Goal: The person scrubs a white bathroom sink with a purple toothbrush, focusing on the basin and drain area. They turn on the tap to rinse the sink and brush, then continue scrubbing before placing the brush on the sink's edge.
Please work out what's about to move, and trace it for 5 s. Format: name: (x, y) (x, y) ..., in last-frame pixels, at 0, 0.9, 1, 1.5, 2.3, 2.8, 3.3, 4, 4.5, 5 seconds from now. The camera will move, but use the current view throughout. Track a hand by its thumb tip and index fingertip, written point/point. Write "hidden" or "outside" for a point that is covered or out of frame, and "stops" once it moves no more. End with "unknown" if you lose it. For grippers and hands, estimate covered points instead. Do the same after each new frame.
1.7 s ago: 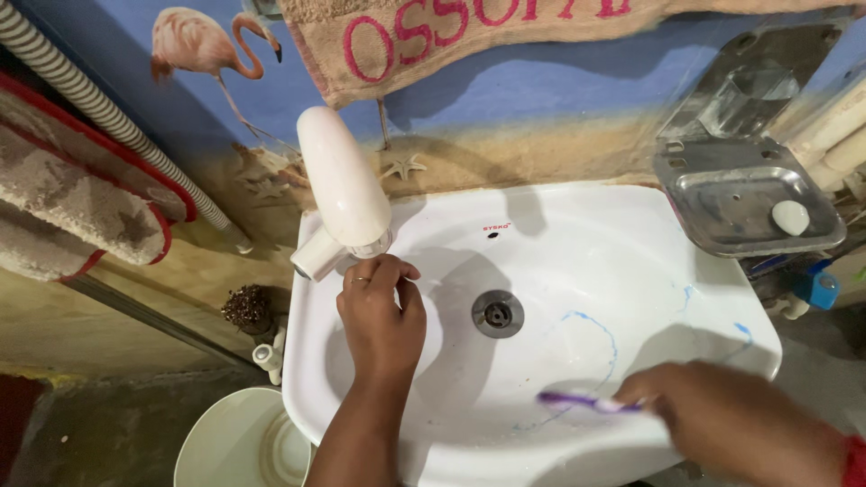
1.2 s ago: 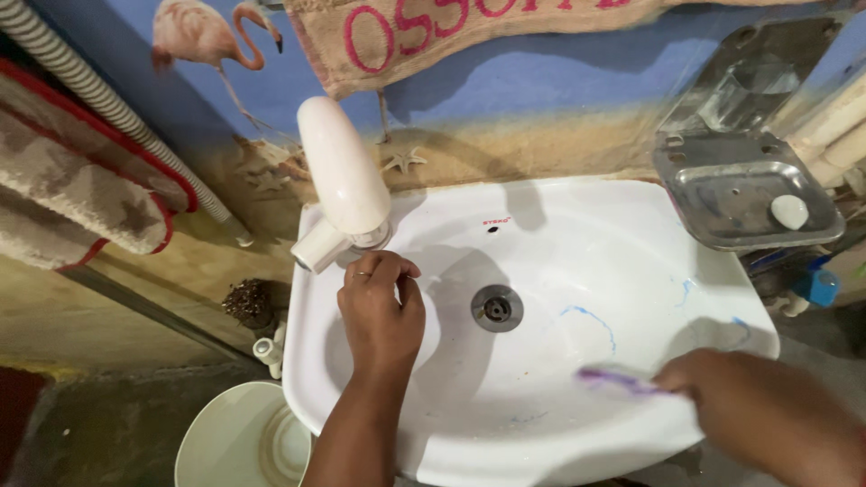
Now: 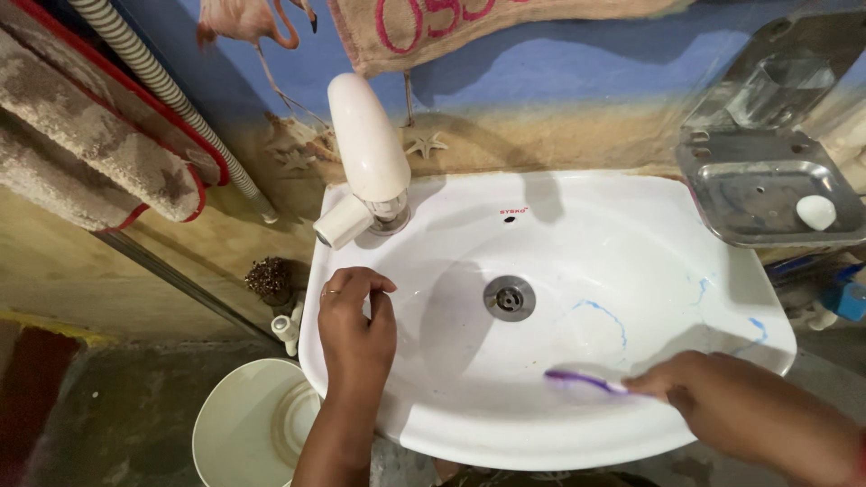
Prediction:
purple toothbrush: (593, 381) (640, 318) (597, 325) (572, 337) (589, 328) (631, 319) (649, 345) (583, 356) (582, 341) (551, 348)
left hand: (376, 297)/(386, 290) (394, 293)/(405, 290) (397, 296)/(408, 293) (395, 296)/(405, 293) (395, 301)/(407, 299) (397, 304)/(409, 301) (408, 309)/(419, 304) (404, 305)/(415, 298) (405, 306)/(414, 301) (476, 328)/(473, 300)
right hand: (653, 416)/(619, 416) (693, 343)/(687, 349) (641, 349)/(625, 352) (633, 355)/(621, 361) (641, 357)/(624, 356) (682, 355)/(643, 334) (711, 386)/(685, 376) (649, 360)/(617, 358) (638, 357)/(609, 353) (608, 352)/(580, 346)

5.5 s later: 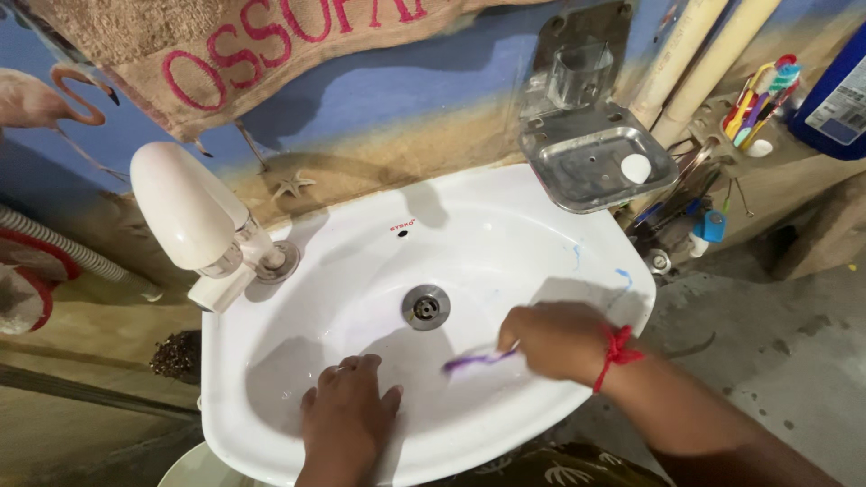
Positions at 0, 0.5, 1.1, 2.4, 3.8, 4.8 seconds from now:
purple toothbrush: (480, 360) (469, 359) (480, 360) (555, 239) (608, 190) (582, 211)
left hand: (395, 393)/(373, 358) (386, 381)/(365, 361) (385, 377)/(365, 359) (379, 382)/(363, 366) (535, 227)/(524, 227) (547, 206)/(548, 228)
right hand: (527, 345)/(505, 345) (514, 354)/(493, 357) (521, 352)/(502, 354) (608, 312)/(578, 260) (665, 260)/(624, 212) (656, 319)/(612, 250)

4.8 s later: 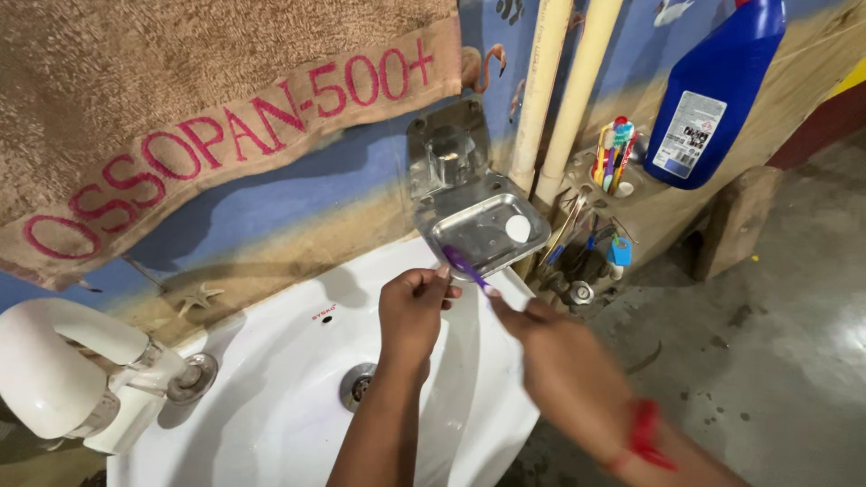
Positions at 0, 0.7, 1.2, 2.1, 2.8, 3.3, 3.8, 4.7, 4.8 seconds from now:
purple toothbrush: (471, 272) (575, 358) (539, 304) (428, 256) (296, 326) (239, 375) (272, 342) (334, 325) (344, 321)
white curved tap spout: (57, 358) (57, 358) (57, 358) (57, 358) (80, 358) (108, 358) (159, 305) (119, 309) (119, 309)
left hand: (446, 270)/(452, 288) (488, 402)/(447, 375) (421, 391)/(392, 364) (372, 378)/(360, 356) (129, 377)/(10, 325) (185, 404)/(80, 302) (207, 332)/(75, 265) (268, 367)/(283, 362) (270, 334)/(277, 335)
right hand: (548, 356)/(502, 301) (666, 405)/(600, 372) (622, 353)/(568, 318) (460, 309)/(435, 280) (361, 358)/(323, 341) (297, 397)/(249, 375) (336, 374)/(314, 359) (373, 344)/(353, 327) (381, 345)/(363, 330)

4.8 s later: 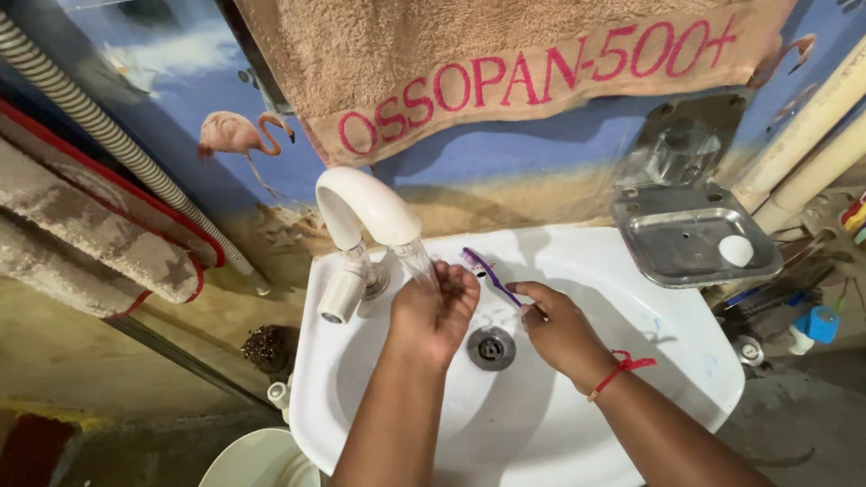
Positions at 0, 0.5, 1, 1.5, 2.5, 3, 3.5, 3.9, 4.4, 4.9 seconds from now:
purple toothbrush: (494, 279) (498, 273) (502, 271) (499, 272) (426, 354) (402, 348) (410, 342) (426, 329) (545, 330) (517, 362)
left hand: (432, 267)/(440, 270) (442, 327)/(457, 323) (475, 345)/(477, 344) (480, 342)/(476, 342) (410, 365)/(400, 358) (227, 376)/(221, 353) (236, 380)/(227, 360) (243, 356)/(234, 364) (381, 322)/(358, 309) (363, 307)/(359, 291)
right hand: (524, 312)/(508, 293) (530, 309)/(514, 288) (534, 304)/(518, 284) (533, 306)/(515, 286) (462, 370)/(441, 361) (442, 364)/(428, 354) (450, 356)/(437, 348) (464, 345)/(455, 339) (579, 339)/(561, 331) (558, 368)/(538, 364)

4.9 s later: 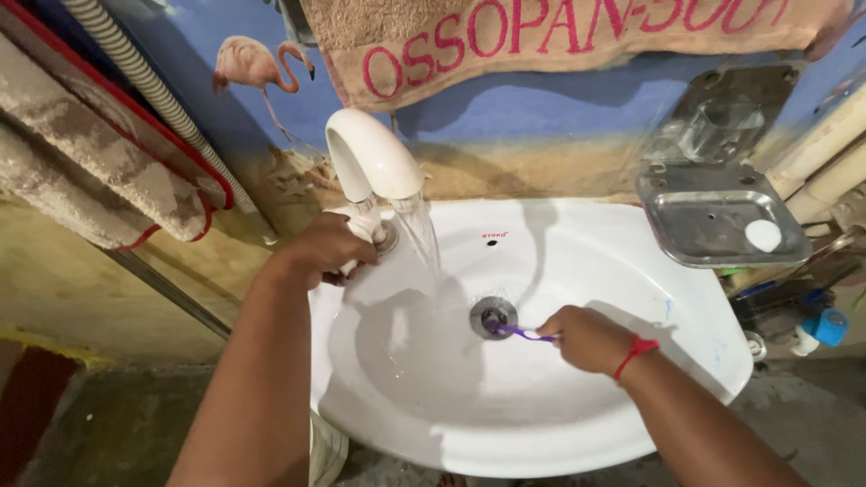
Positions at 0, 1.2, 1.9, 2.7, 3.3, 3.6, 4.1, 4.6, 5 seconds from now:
purple toothbrush: (525, 333) (519, 326) (410, 350) (453, 391) (508, 421) (553, 403) (549, 393) (534, 414) (578, 407)
left hand: (376, 258)/(374, 242) (372, 266)/(359, 266) (299, 288)/(288, 278) (275, 292)/(301, 290) (303, 293)/(304, 290) (314, 297)/(305, 288) (322, 300)/(313, 291) (345, 301)/(335, 288) (455, 366)/(450, 345)
right hand: (566, 342)/(547, 337) (565, 340)/(532, 329) (450, 362)/(430, 357) (496, 367)/(476, 373) (534, 391)/(527, 394) (558, 370)/(556, 368) (567, 379)/(565, 377) (552, 394)/(549, 393) (587, 394)/(587, 392)

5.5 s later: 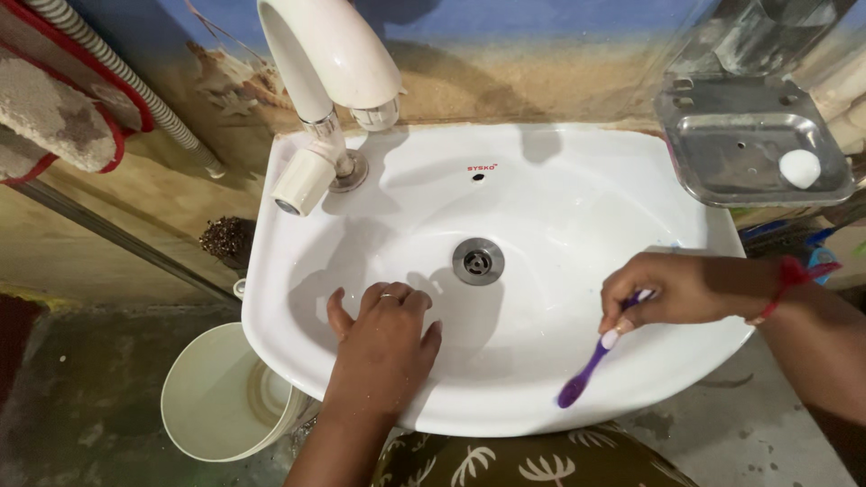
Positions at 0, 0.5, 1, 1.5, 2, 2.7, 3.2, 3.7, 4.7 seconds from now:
purple toothbrush: (595, 357) (611, 340) (633, 374) (644, 449) (704, 389) (744, 365) (765, 312) (738, 247) (680, 218)
left hand: (431, 329)/(424, 307) (436, 327)/(431, 302) (441, 325)/(437, 303) (443, 328)/(438, 305) (443, 329)/(438, 308) (448, 332)/(444, 309) (661, 355)/(649, 319) (695, 344)/(644, 238) (604, 254)/(584, 178)
right hand: (613, 338)/(603, 333) (642, 327)/(628, 323) (729, 410)/(670, 382) outside/(688, 428) (753, 431)/(730, 381) (817, 385)/(801, 347) (847, 369)/(818, 338) (805, 299)/(786, 270) (748, 324)/(718, 258)

